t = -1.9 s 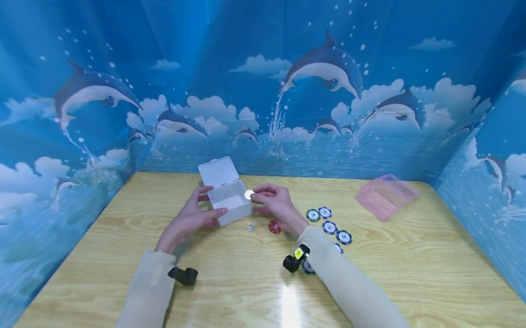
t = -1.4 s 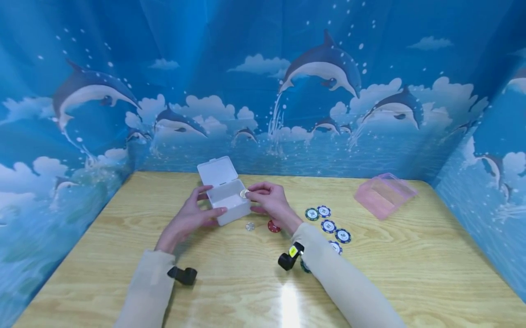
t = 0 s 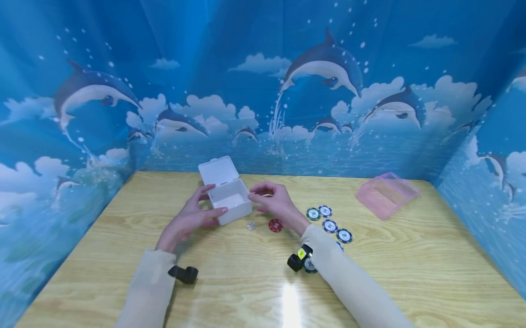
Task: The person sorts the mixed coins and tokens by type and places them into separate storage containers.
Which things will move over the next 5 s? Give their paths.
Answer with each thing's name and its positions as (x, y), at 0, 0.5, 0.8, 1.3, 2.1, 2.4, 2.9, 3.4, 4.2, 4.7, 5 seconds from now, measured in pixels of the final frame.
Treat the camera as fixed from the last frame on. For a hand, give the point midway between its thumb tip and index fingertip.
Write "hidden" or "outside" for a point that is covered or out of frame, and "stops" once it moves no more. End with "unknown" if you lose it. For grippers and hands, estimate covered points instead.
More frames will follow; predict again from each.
silver coin: (251, 226) (251, 226) (251, 226) (251, 226) (254, 229) (256, 230) hidden hidden (258, 206) (256, 199) (254, 195)
right hand: (249, 194) (252, 208) (253, 219) (249, 224) (249, 230) (252, 232) (253, 231) (255, 218) (257, 204) (255, 197) (253, 192)

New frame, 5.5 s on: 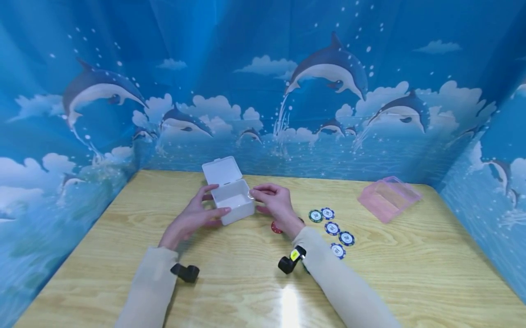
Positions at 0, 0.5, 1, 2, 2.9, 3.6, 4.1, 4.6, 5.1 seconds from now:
right hand: (251, 190) (249, 189) (248, 188) (252, 190) (266, 196) (289, 194) (308, 193) (325, 191) (348, 187)

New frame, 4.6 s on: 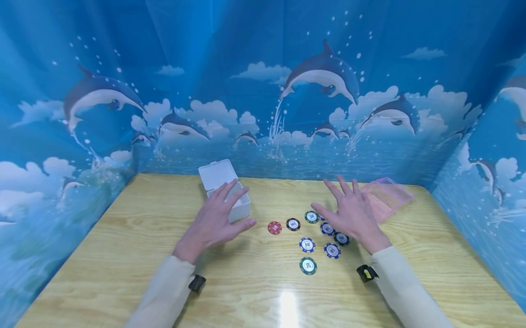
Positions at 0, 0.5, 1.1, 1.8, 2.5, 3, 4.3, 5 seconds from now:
pink translucent plastic box: (386, 199) (386, 199) (386, 199) (386, 199) (374, 203) (369, 209) (362, 210) (363, 210)
left hand: (250, 204) (264, 206) (282, 216) (293, 235) (307, 250) (310, 256) (305, 266) (302, 264)
right hand: (319, 192) (342, 188) (370, 186) (395, 195) (389, 206) (385, 212) (382, 215) (380, 214)

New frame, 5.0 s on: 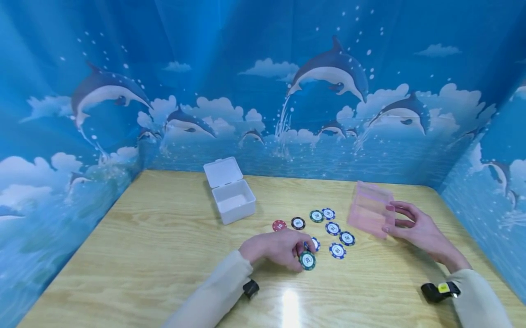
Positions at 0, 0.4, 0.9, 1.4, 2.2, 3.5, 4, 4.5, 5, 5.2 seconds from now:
green poker chip: (307, 261) (306, 259) (311, 244) (317, 231) (328, 221) (351, 210) (357, 210) (369, 228) stops
left hand: (307, 264) (307, 263) (312, 249) (318, 235) (329, 224) (353, 213) (359, 212) (358, 213) (350, 226) (343, 239)

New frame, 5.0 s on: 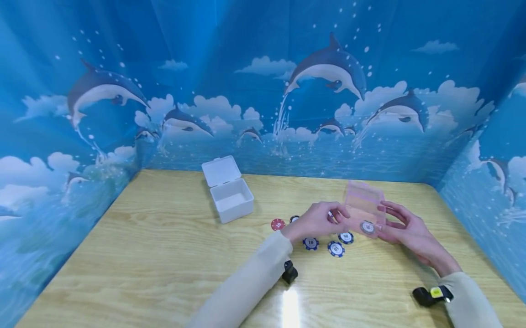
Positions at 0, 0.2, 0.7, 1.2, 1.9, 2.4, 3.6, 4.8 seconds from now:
blue and white poker chip: (336, 249) (336, 249) (336, 249) (335, 247) (334, 249) (339, 233) (357, 204) (358, 219)
left hand: (348, 225) (341, 237) (338, 251) (336, 251) (336, 254) (343, 237) (359, 205) (356, 208)

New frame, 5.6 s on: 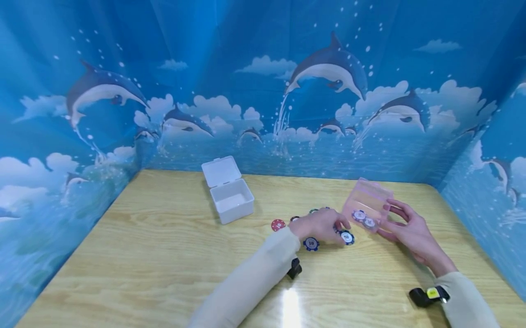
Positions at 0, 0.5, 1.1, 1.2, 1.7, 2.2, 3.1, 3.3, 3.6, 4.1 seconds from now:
dark blue poker chip: (347, 237) (346, 237) (345, 238) (345, 237) (344, 238) (345, 234) (352, 205) (357, 204) stops
left hand: (348, 238) (348, 240) (347, 241) (348, 241) (347, 242) (348, 240) (357, 208) (360, 206) stops

